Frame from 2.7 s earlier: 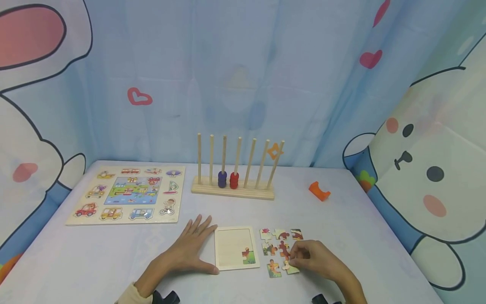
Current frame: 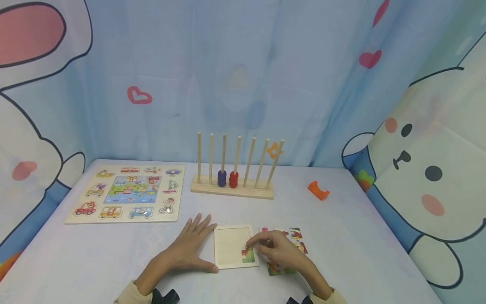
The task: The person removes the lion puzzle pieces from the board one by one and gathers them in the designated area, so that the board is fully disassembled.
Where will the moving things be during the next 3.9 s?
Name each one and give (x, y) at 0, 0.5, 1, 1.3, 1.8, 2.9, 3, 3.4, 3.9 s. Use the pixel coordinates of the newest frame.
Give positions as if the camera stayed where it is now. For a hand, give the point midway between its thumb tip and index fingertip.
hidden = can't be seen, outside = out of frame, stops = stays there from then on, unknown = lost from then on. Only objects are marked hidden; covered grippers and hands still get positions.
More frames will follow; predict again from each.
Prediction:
green and red corner puzzle piece: (248, 256) (247, 255) (248, 255) (248, 255) (261, 252) (307, 265) stops
right hand: (265, 244) (261, 244) (260, 247) (260, 246) (273, 240) (317, 253) stops

